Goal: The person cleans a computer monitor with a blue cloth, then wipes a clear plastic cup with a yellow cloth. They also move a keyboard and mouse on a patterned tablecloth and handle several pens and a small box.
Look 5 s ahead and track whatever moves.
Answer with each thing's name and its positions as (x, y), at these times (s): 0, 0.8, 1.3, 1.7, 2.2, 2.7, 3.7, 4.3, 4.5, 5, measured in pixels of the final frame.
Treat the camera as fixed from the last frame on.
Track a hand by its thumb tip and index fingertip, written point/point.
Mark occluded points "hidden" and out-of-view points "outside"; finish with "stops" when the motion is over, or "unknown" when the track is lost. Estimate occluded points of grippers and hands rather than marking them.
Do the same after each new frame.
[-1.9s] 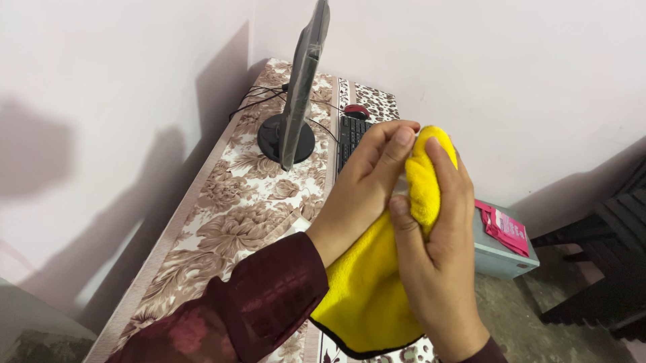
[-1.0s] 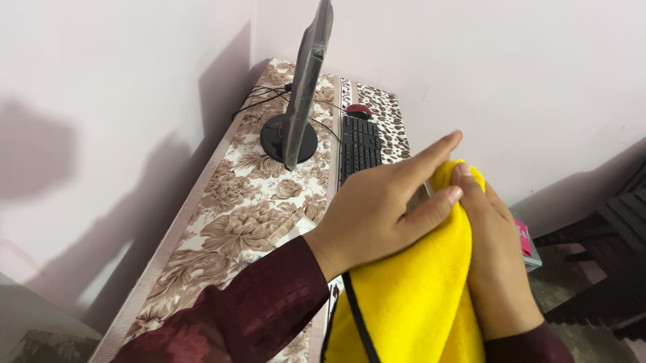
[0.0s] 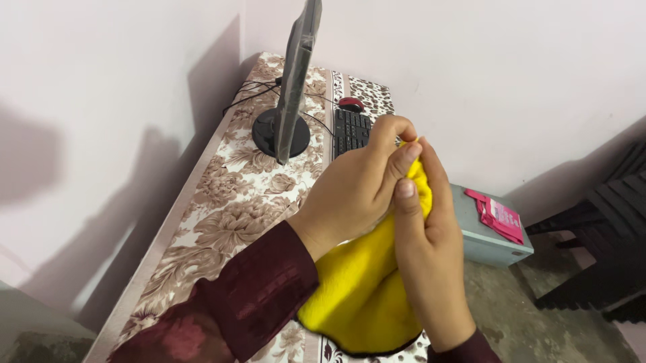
yellow cloth: (368, 277) (390, 275) (388, 257) (369, 287) (385, 287) (359, 279) (391, 279) (357, 283) stops
clear plastic cup: (410, 207) (408, 214) (362, 240) (358, 224) (389, 207) (371, 204) (342, 188) (287, 200) (268, 195) (245, 212)
left hand: (411, 149)/(404, 136) (415, 182)/(404, 193) (375, 151)/(371, 148) (337, 127)/(348, 127) (372, 192)/(376, 182) (351, 156)/(373, 192) (313, 155)/(331, 184) (293, 217)/(281, 176) (272, 211)/(266, 208) (248, 225)/(245, 215)
right hand: (405, 182)/(422, 143) (468, 200)/(444, 197) (397, 194)/(400, 167) (387, 196)/(386, 211) (457, 184)/(439, 225) (406, 222)/(394, 198) (448, 206)/(417, 212) (371, 214)/(362, 210) (368, 215)/(361, 213) (368, 219)/(364, 214)

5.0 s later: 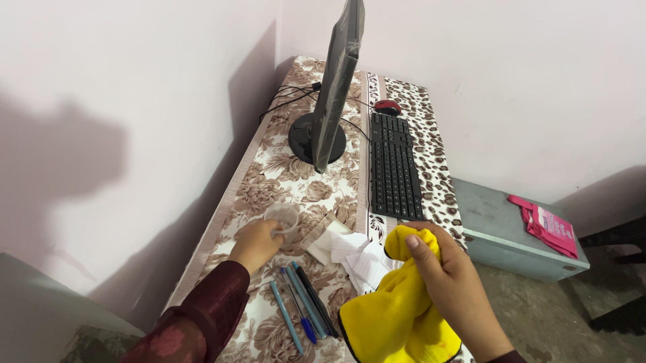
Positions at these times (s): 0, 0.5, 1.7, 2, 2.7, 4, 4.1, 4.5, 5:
yellow cloth: (401, 308) (403, 317) (401, 334) (406, 340) stops
black pen: (316, 299) (316, 299) (365, 275) (381, 270) (385, 274) (429, 250) (426, 249) (407, 248) (404, 246)
blue and white pen: hidden hidden (325, 303) (325, 303) (323, 304) (368, 249) (356, 238) (290, 207) (279, 226)
left hand: (283, 236)/(281, 226) (310, 256)/(315, 259) (355, 278)/(360, 269) (317, 246)/(326, 238) (310, 290)/(321, 290) (343, 258)/(356, 249) (328, 253)/(344, 235) (279, 211)/(286, 202) (268, 217)/(279, 212)
right hand: (412, 240)/(407, 233) (415, 247)/(406, 242) (365, 287)/(365, 267) (389, 279)/(387, 284) (395, 280)/(389, 293) (418, 258)/(410, 261) (414, 259)/(407, 263) (397, 258)/(393, 269) (393, 255)/(389, 264)

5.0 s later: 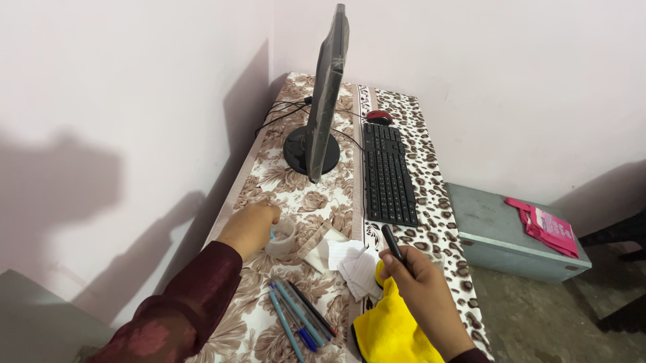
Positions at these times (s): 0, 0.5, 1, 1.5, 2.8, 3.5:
black pen: (394, 247) (393, 246) (359, 252) (330, 227) (271, 230) hidden
left hand: (263, 227)/(273, 222) (267, 232)/(280, 226) (350, 249)/(361, 235) (298, 208)/(303, 202) (260, 228)/(262, 225) (281, 235)/(285, 226)
right hand: (384, 257)/(381, 266) (388, 258)/(381, 262) (366, 278)/(354, 257) (374, 258)/(365, 247) (368, 264)/(357, 253) (365, 269)/(354, 259)

